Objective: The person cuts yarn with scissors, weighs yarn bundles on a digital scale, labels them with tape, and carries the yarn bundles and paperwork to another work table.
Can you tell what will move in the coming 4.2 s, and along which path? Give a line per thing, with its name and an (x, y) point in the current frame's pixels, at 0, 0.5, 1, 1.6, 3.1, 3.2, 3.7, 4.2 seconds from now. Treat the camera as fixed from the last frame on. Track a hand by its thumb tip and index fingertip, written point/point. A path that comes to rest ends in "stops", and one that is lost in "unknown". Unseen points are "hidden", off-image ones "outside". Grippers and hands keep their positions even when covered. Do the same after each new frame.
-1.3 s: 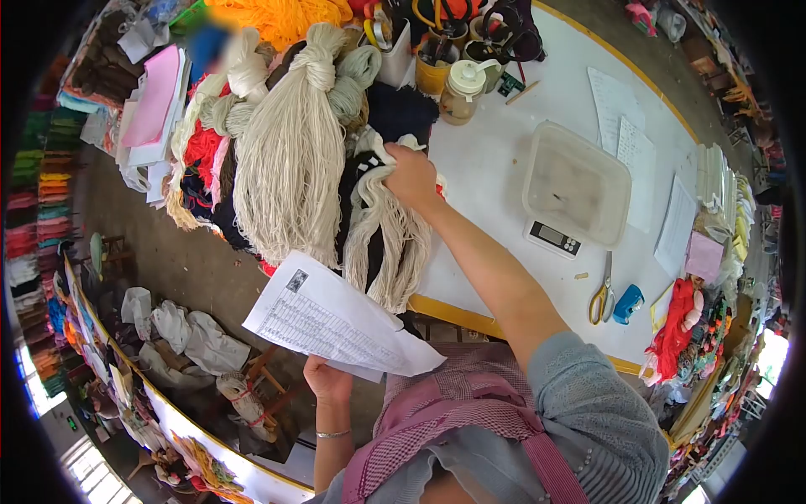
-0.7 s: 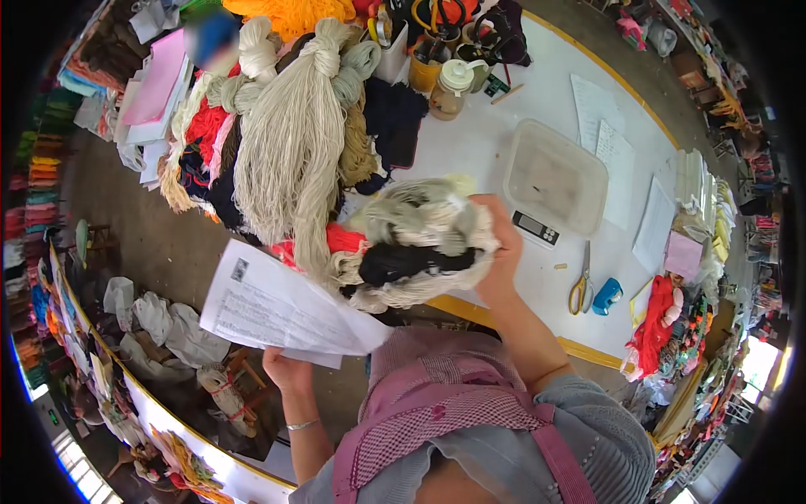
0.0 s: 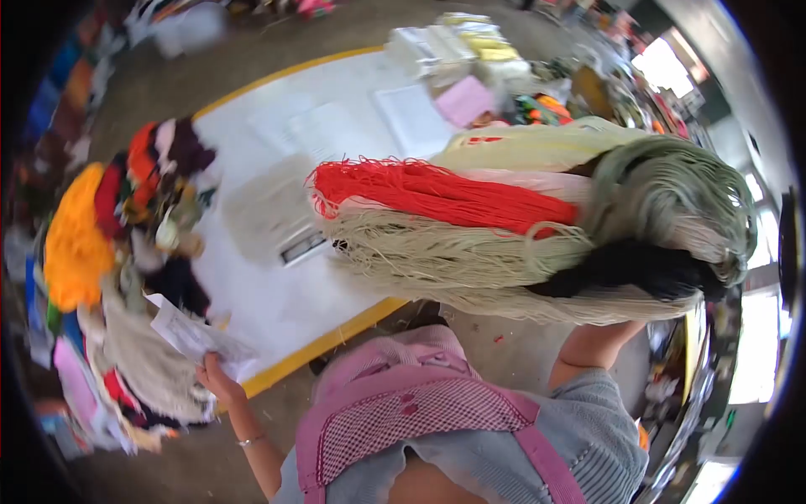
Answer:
printed paper sheets: (199, 338) (458, 159) (543, 109) (573, 112) (714, 243) (715, 247) (718, 268) (722, 271)
grey, cream, black and red yarn bundle: (542, 227) (670, 239) (665, 262) (681, 276) (710, 339) (712, 338) (725, 322) (734, 302)
orange, red, pink and green yarn bundle: (544, 110) (544, 110) (544, 110) (578, 131) (701, 264) (702, 272) (708, 277) (713, 285)
left hand: (210, 355)/(213, 356) (447, 173)/(435, 166) (541, 119)/(538, 118) (565, 102)/(558, 96) (718, 234)/(717, 231) (720, 237)/(719, 235) (723, 261)/(723, 259) (724, 265)/(724, 264)
right hand: (643, 228)/(642, 202) (705, 252)/(707, 242) (728, 264)/(731, 262) (716, 298)/(719, 302) (720, 356)/(720, 361) (722, 353)/(722, 358) (731, 333)/(731, 336) (727, 310)/(728, 311)

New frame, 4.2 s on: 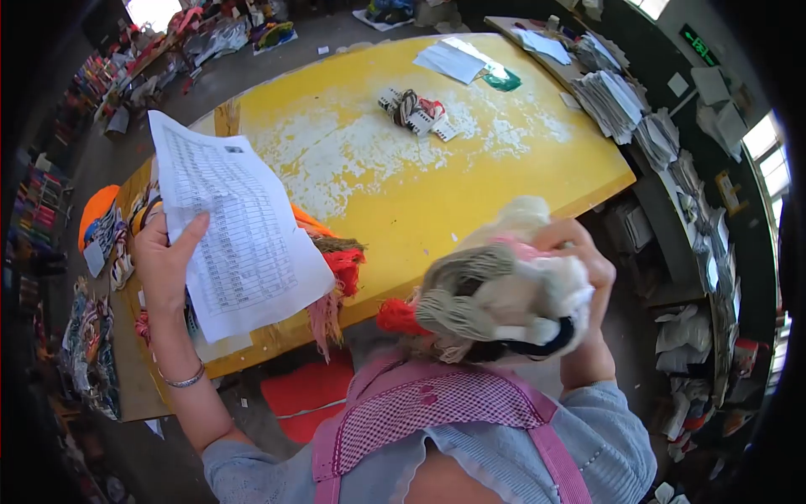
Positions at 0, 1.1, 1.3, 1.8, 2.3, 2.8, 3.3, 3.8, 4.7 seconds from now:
printed paper sheets: (237, 233) (271, 133) (270, 134) (276, 136) (283, 139) (288, 143) (288, 143) (288, 143) hidden
grey, cream, black and red yarn bundle: (497, 290) (249, 75) (223, 74) (185, 98) (262, 193) (277, 181) (277, 181) (277, 181) hidden
orange, red, pink and green yarn bundle: (330, 265) (275, 164) (275, 170) (233, 202) (233, 134) (267, 171) (251, 140) (245, 157) hidden
left hand: (201, 219)/(200, 207) (257, 136)/(255, 133) (255, 128)/(255, 124) (236, 120)/(238, 106) (256, 156)/(253, 133) (288, 214)/(294, 196) (265, 173)/(270, 148) (351, 361)/(345, 359) unknown
right hand: (524, 290)/(532, 266) (280, 126)/(283, 111) (253, 117)/(257, 103) (219, 104)/(220, 89) (297, 204)/(290, 193) (324, 225)/(314, 207) (397, 267)/(392, 255) (443, 295)/(434, 287) (363, 480)/(358, 477)

